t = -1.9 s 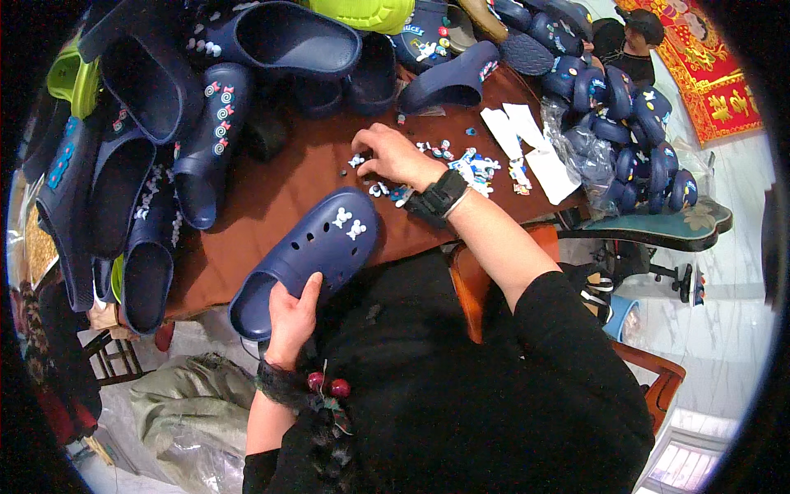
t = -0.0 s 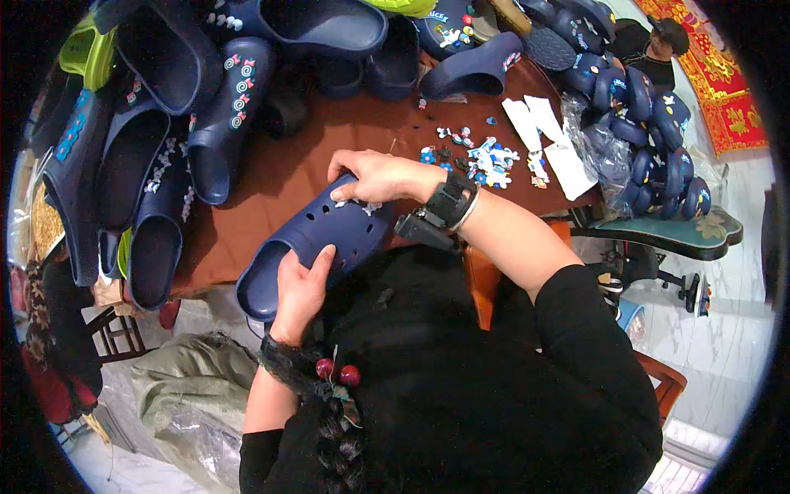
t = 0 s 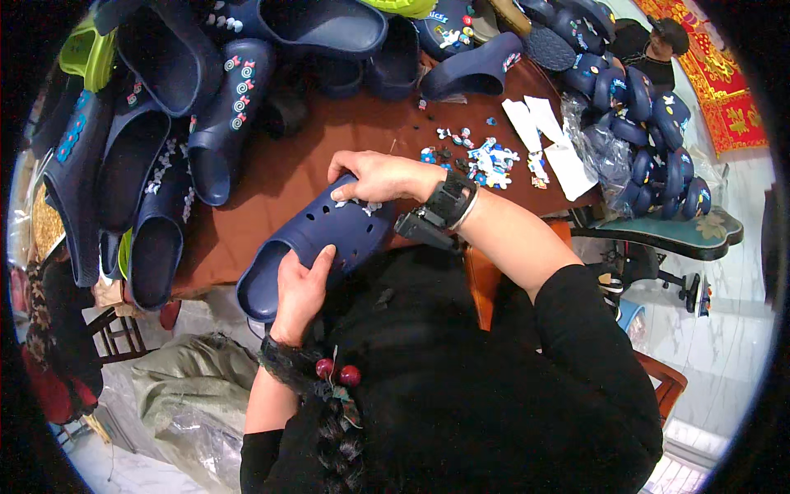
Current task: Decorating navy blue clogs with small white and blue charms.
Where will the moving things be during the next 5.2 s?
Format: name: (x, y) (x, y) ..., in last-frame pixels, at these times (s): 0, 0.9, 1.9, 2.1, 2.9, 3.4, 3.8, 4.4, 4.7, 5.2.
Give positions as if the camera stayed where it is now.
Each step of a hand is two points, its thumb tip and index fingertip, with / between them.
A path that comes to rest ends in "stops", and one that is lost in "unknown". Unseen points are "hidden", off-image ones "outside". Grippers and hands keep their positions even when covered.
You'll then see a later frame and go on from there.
small white bunny charm: (339, 203) (343, 193) (348, 202) (349, 201) (349, 201) (347, 204) (344, 199) (339, 198) (324, 195) (323, 196)
left hand: (331, 248)/(327, 236) (334, 244)/(331, 231) (336, 242)/(331, 229) (336, 243)/(332, 231) (339, 240)/(334, 230) (338, 243)/(335, 232) (334, 239)/(331, 231) (326, 244)/(322, 235) (315, 242)/(310, 231) (313, 242)/(311, 230)
right hand: (335, 198)/(336, 179) (351, 197)/(347, 184) (353, 195)/(345, 188) (357, 200)/(345, 192) (355, 202)/(352, 192) (349, 201)/(335, 175) (350, 180)/(345, 153) (423, 172)/(426, 161) (403, 176)/(406, 159) (414, 163)/(407, 161)

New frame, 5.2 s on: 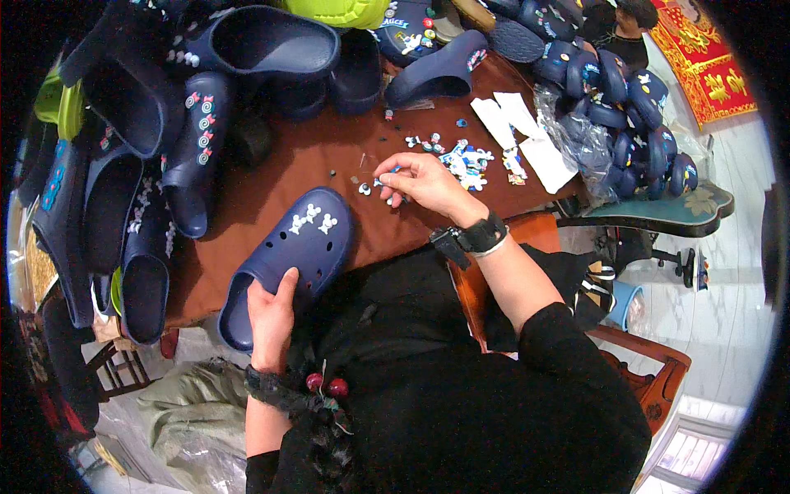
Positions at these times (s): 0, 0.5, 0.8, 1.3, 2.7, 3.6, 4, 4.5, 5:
small white bunny charm: (393, 172) (382, 184) (366, 212) (334, 246) (328, 246) (329, 241) hidden hidden hidden
small white bunny charm: hidden hidden hidden hidden hidden (330, 263) (319, 274) stops
right hand: (384, 180)/(377, 179) (384, 193)/(375, 180) (371, 214)/(359, 205) (338, 247)/(338, 235) (404, 147)/(413, 131) (338, 266)/(333, 258) (329, 275)/(328, 269) (328, 266)/(314, 215) (322, 272)/(303, 207)

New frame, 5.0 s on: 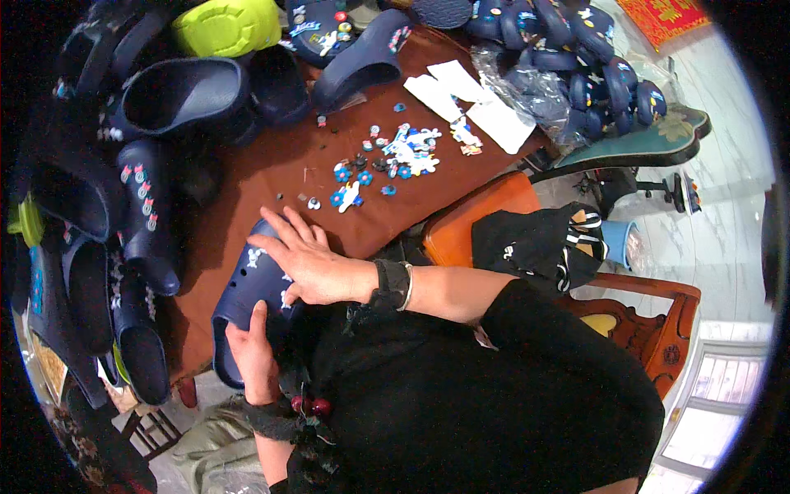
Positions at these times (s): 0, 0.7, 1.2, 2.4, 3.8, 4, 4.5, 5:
navy blue clog: (253, 300) (262, 290) (262, 285) (260, 287) (266, 284) stops
small white bunny charm: (253, 258) (256, 243) stops
small white bunny charm: (286, 298) (289, 286) (293, 278) stops
small white bunny charm: hidden hidden (435, 130) (292, 295) (284, 293) stops
left hand: (261, 304)/(253, 297) (259, 290)/(253, 281) (253, 290)/(257, 278) (255, 287)/(263, 278) (249, 293)/(255, 283) stops
right hand: (293, 297)/(256, 241) (432, 137)/(433, 126) (431, 142)/(435, 129) (297, 292)/(290, 286) (434, 106)/(436, 104) (424, 123)/(425, 119) (414, 116)/(409, 107) (425, 138)/(421, 129)

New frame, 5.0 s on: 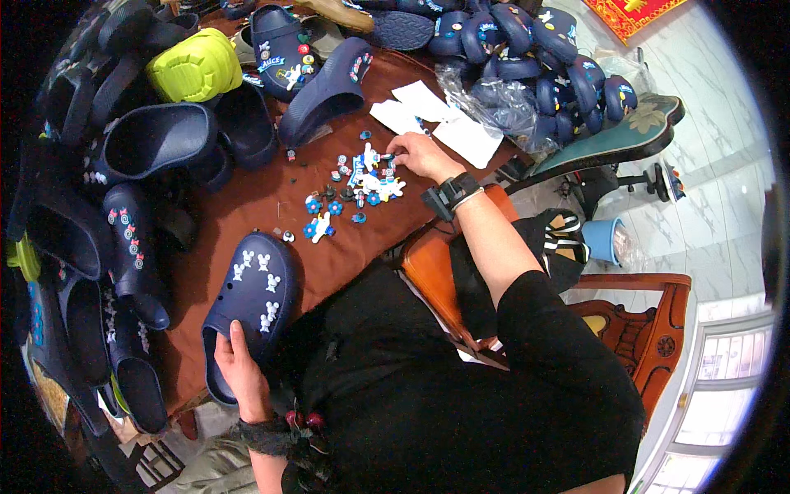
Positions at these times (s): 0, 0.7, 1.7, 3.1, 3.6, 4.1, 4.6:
left hand: (232, 324)/(239, 315) (233, 323)/(239, 313) (234, 322)/(239, 309) (249, 334)/(252, 338) (265, 336)/(246, 324) (254, 333)/(244, 323) (250, 335)/(241, 322)
right hand: (396, 162)/(392, 153) (396, 191)/(397, 176) (374, 193)/(372, 183) (269, 329)/(266, 323) (268, 324)/(269, 320) (262, 327)/(257, 314) (275, 336)/(265, 325)

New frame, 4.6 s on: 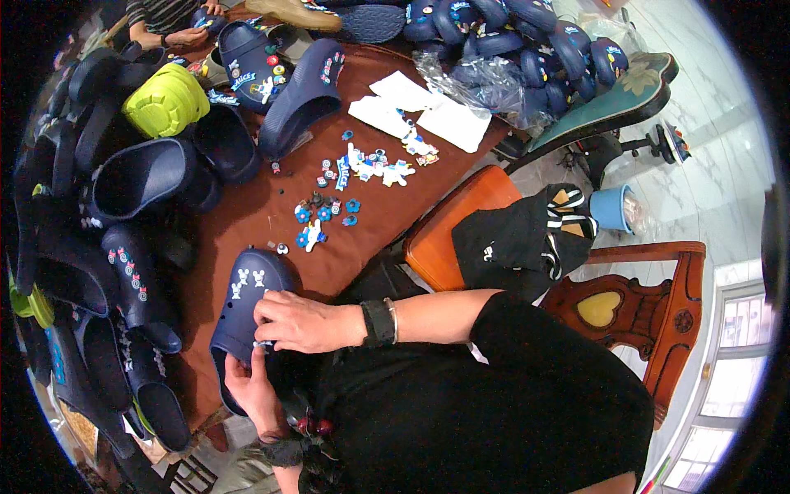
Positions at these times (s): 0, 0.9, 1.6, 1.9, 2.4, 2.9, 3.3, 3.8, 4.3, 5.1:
navy blue clog: (248, 329) (247, 330) (252, 332) (253, 330) (254, 329) (255, 328) (254, 327) (222, 328) stops
small white bunny charm: (236, 290) (236, 291) (238, 294) (237, 290) (238, 290) (238, 291) (237, 291) (198, 289) stops
small white bunny charm: hidden hidden (271, 300) (271, 297) (271, 297) (272, 297) (272, 298) (226, 288) stops
small white bunny charm: hidden hidden (273, 325) (274, 322) (274, 322) (275, 323) (273, 322) (232, 312) stops
small white bunny charm: hidden hidden (270, 337) (269, 335) (270, 335) (271, 335) (269, 335) (231, 325) stops
small white bunny charm: (259, 343) (261, 346) (262, 347) (264, 345) (264, 344) (265, 344) (264, 344) (226, 334) stops
white packet of charms: (378, 115) (378, 115) (378, 115) (378, 115) (386, 91) (395, 85) (385, 63) (373, 84) (355, 108) (361, 109)
left hand: (257, 349)/(247, 338) (263, 350)/(248, 338) (261, 348)/(243, 337) (264, 350)/(248, 338) (264, 349)/(251, 337) (263, 350)/(250, 340) (264, 349)/(251, 339) (225, 336)/(217, 329) (223, 342)/(222, 337) (225, 342)/(222, 335)
right hand: (279, 349)/(267, 339) (277, 346)/(271, 341) (380, 162)/(378, 149) (391, 130)/(399, 99) (392, 108)/(400, 87) (408, 81)/(413, 65) (403, 64)/(407, 52) (412, 81)/(397, 68) (377, 108)/(375, 94) (388, 117)/(392, 118)

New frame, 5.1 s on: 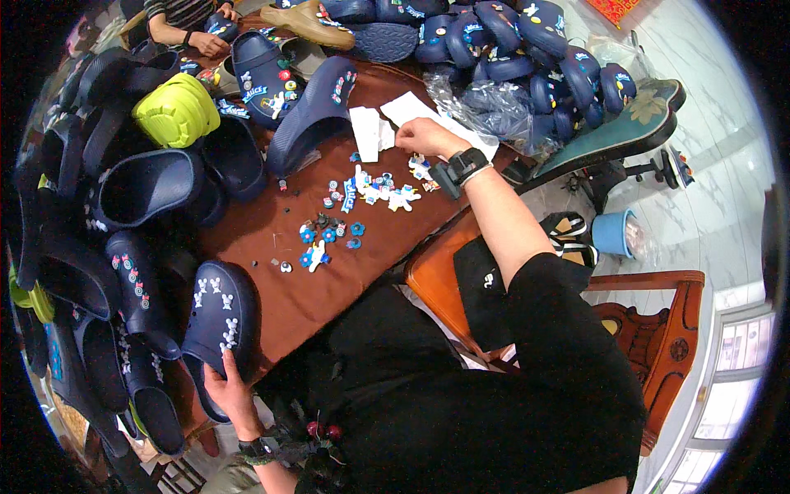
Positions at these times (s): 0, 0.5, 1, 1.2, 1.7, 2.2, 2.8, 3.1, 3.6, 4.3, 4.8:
right hand: (396, 140)/(400, 141) (435, 126)/(423, 116) (410, 155)/(397, 153) (404, 142)/(391, 140) (409, 162)/(407, 148) (405, 172)/(398, 159) (380, 229)/(372, 203) (370, 245)/(359, 215) (361, 245)/(349, 227) (377, 232)/(385, 199) (374, 228)/(390, 198)

